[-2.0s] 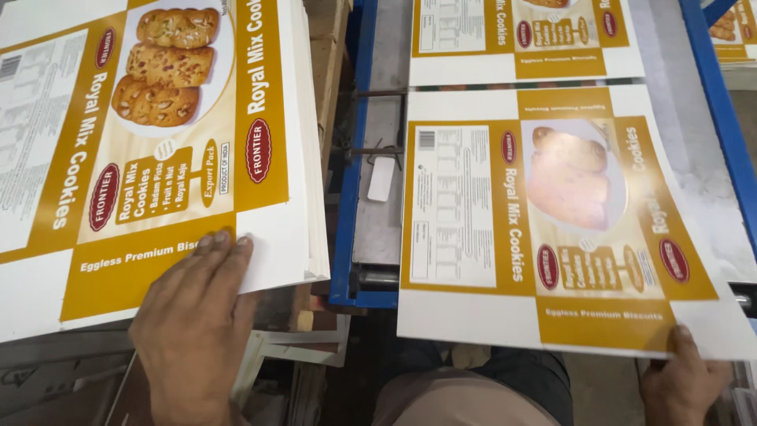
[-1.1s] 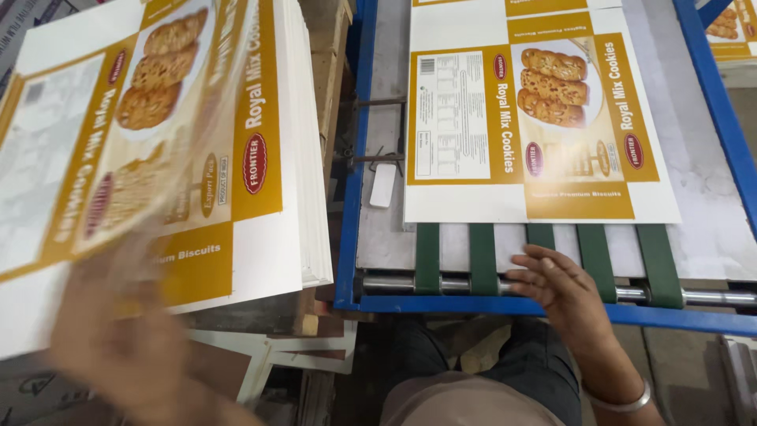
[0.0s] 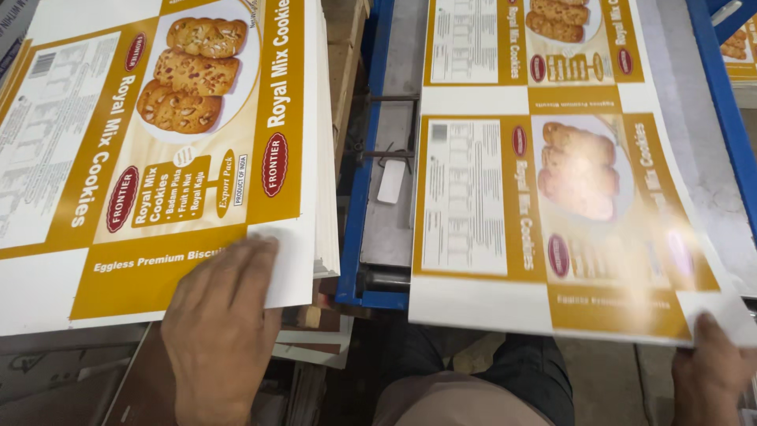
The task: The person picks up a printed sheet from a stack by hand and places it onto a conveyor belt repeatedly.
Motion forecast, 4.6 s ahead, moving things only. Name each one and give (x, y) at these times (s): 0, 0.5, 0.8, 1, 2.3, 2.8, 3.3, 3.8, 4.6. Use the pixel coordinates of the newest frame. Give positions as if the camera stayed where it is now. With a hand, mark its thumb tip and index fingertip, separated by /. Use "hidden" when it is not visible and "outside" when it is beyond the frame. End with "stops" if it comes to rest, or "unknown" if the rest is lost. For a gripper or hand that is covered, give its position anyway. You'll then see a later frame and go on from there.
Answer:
printed cookie box sheet: (558, 201) (558, 184) (532, 25) (532, 25) (532, 25) (532, 25) (532, 25) hidden hidden
printed cookie box sheet: (136, 136) (136, 136) (136, 136) (135, 149) (549, 194) (552, 179) (589, 119) stops
printed cookie box sheet: hidden hidden hidden (125, 133) (125, 133) (125, 133) (141, 144) (322, 160) (554, 211)
left hand: (264, 289)/(266, 244) (267, 287)/(257, 252) (252, 317)/(250, 249) (185, 308)/(190, 247) (269, 275)/(250, 235) (264, 276)/(251, 245) (206, 313)/(211, 250) (465, 369)/(442, 295) (257, 285)/(237, 240)
right hand: (700, 319)/(717, 298) (692, 288)/(706, 274) (587, 272)/(573, 266) (555, 278)/(537, 268) (696, 312)/(697, 300) (679, 286)/(695, 276) (549, 284)/(530, 274) (520, 262)/(510, 237) (690, 340)/(706, 320)

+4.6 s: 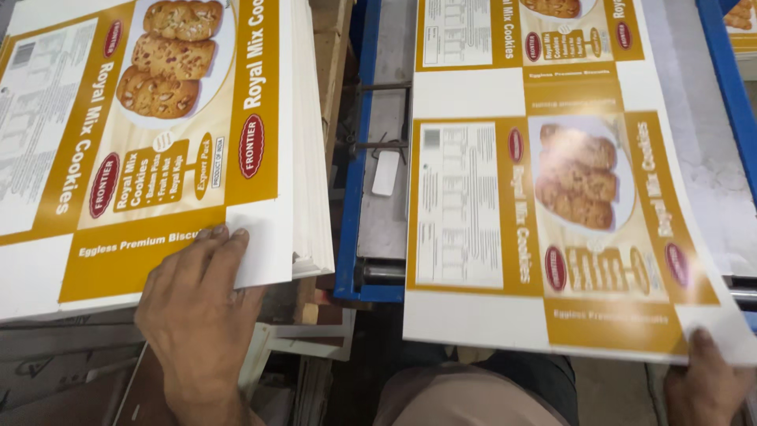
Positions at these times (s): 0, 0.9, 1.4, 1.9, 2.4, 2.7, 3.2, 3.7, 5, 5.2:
printed cookie box sheet: (554, 204) outside outside outside outside outside outside outside hidden hidden
printed cookie box sheet: (124, 124) (124, 124) (253, 140) (511, 124) (561, 210) (552, 171) outside stops
printed cookie box sheet: hidden hidden (124, 120) (124, 120) (124, 120) (124, 120) (115, 125) (318, 99) (540, 164) (538, 148)
left hand: (260, 282)/(240, 236) (250, 309)/(237, 256) (418, 279)/(414, 226) (288, 266)/(264, 221) (272, 270)/(262, 227) (269, 266)/(258, 223) (216, 253)/(207, 218) (476, 286)/(466, 229) (241, 243)/(234, 213) (247, 246)/(234, 214)
right hand: (697, 334)/(714, 314) (588, 267)/(573, 261) (530, 263)/(504, 240) (643, 215)/(662, 208) (690, 330)/(705, 312) (676, 271)/(696, 258) (590, 258)/(575, 250) (524, 226)/(510, 196) (674, 264)/(692, 250) (631, 244)/(628, 236)

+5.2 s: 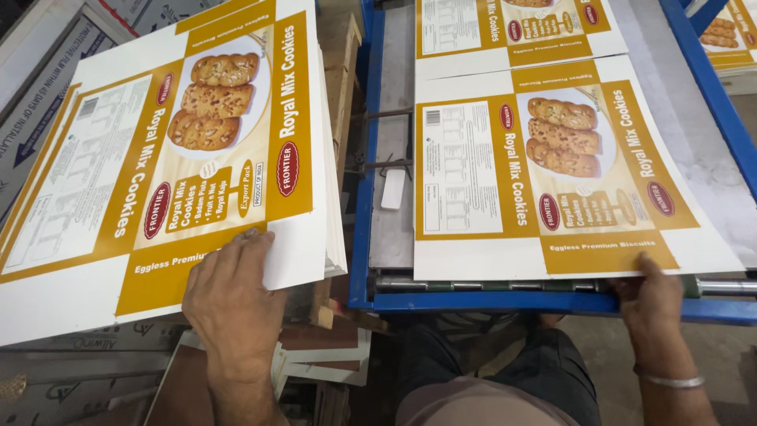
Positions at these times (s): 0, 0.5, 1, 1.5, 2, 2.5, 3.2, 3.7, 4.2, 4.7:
printed cookie box sheet: (544, 163) (506, 31) (506, 31) (506, 31) (506, 31) (506, 31) hidden hidden hidden hidden
printed cookie box sheet: (166, 160) (178, 166) (444, 154) (553, 187) (548, 188) (509, 37) stops
printed cookie box sheet: hidden (154, 140) (154, 140) (154, 140) (154, 140) (151, 140) (372, 134) (553, 172) (550, 206) (543, 148)
left hand: (277, 264)/(267, 234) (294, 255)/(292, 208) (372, 275)/(336, 220) (286, 256)/(266, 220) (279, 260)/(262, 226) (255, 254)/(246, 218) (430, 310)/(402, 249) (283, 249)/(275, 215) (271, 262)/(266, 230) (282, 268)/(272, 225)
right hand: (646, 253)/(642, 245) (566, 255)/(544, 238) (628, 225)/(631, 206) (716, 286)/(703, 277) (720, 283)/(720, 275) (604, 263)/(589, 259) (582, 221)/(575, 202) (714, 263)/(721, 251) (727, 320)/(725, 310) (651, 256)/(636, 251)

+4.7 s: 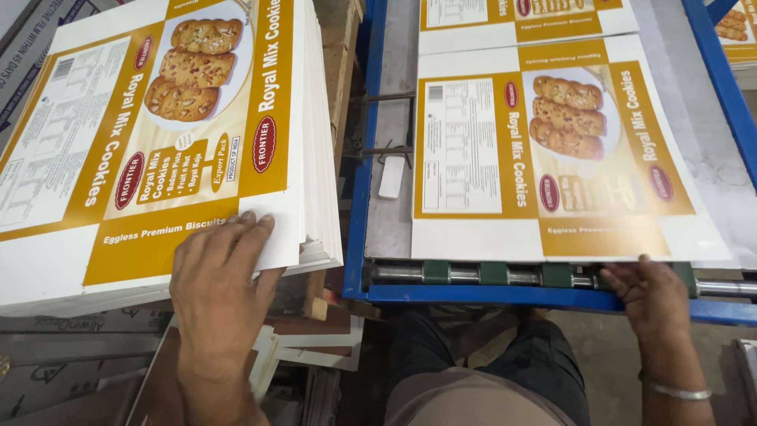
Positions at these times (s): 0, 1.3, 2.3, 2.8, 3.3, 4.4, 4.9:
printed cookie box sheet: (544, 144) (521, 26) (521, 26) hidden hidden hidden hidden
printed cookie box sheet: (142, 128) (553, 173) (558, 117) (558, 117) (558, 117) (558, 117) hidden
printed cookie box sheet: hidden (145, 123) (146, 130) (301, 143) (515, 129) (541, 156) (508, 27)
printed cookie box sheet: hidden hidden hidden (141, 125) (141, 125) (141, 125) (193, 138)
left hand: (275, 262)/(266, 219) (272, 242)/(264, 208) (249, 265)/(242, 218) (469, 308)/(465, 253) (289, 244)/(265, 203) (268, 262)/(260, 223) (330, 246)/(324, 206)
right hand: (646, 257)/(632, 251) (714, 271)/(722, 257) (620, 268)/(605, 260) (522, 272)/(503, 234) (661, 237)/(683, 218) (673, 249)/(672, 245) (560, 268)/(534, 246)

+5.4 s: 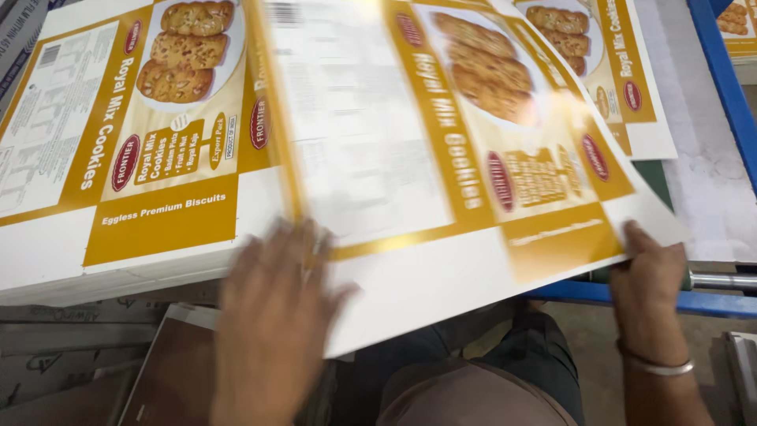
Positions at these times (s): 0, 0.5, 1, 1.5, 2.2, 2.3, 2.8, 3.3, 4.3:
printed cookie box sheet: (455, 130) (558, 193) (547, 182) (538, 130) (563, 73) (563, 73) (563, 73) (563, 73) hidden
printed cookie box sheet: (136, 112) (136, 112) (136, 112) (136, 112) (280, 137) (313, 127) (548, 152) (548, 181) outside
printed cookie box sheet: hidden hidden hidden hidden (74, 130) (74, 130) (74, 130) (74, 130) (295, 125)
left hand: (355, 285)/(325, 233) (256, 237)/(253, 207) (256, 254)/(248, 222) (261, 264)/(251, 219) (457, 290)/(445, 238) (489, 330)/(474, 267) (271, 237)/(259, 191) (253, 248)/(252, 215) (479, 293)/(476, 240)
right hand: (630, 220)/(636, 199) (709, 316)/(721, 301) (713, 291)/(720, 278) (638, 229)/(629, 223) (523, 275)/(498, 240) (527, 251)/(513, 223) (695, 258)/(716, 251) (702, 295)/(717, 277) (524, 259)/(504, 221)

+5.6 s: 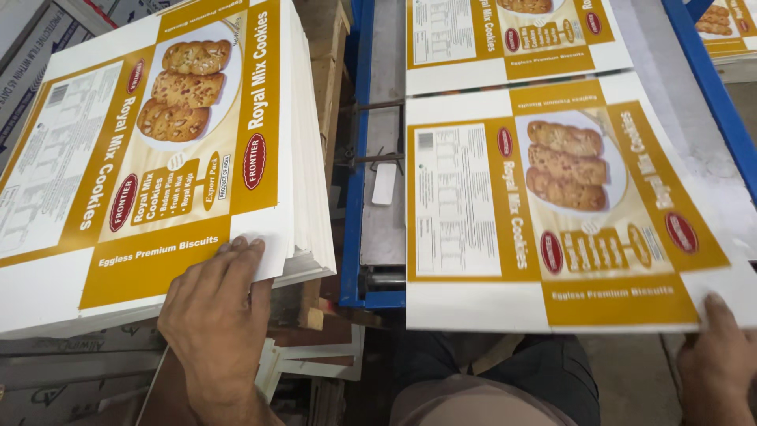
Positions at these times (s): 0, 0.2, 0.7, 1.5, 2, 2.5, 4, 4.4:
printed cookie box sheet: (544, 199) (544, 170) (528, 149) (528, 149) (528, 149) (528, 149) hidden hidden
printed cookie box sheet: (136, 151) (136, 151) (136, 151) (108, 164) (111, 168) (273, 158) (623, 26) (623, 26)
printed cookie box sheet: hidden hidden hidden hidden hidden outside (300, 168) (532, 130)
left hand: (263, 275)/(256, 246) (263, 275)/(255, 244) (264, 292)/(253, 253) (234, 294)/(212, 247) (206, 267)/(199, 235) (458, 284)/(450, 232) (498, 319)/(474, 258) (319, 290)/(292, 242)
right hand: (710, 304)/(714, 292) (698, 256)/(708, 249) (587, 280)/(571, 269) (436, 274)/(413, 214) (475, 325)/(446, 279) (501, 279)/(472, 242) (522, 258)/(498, 239) (683, 215)/(698, 205)

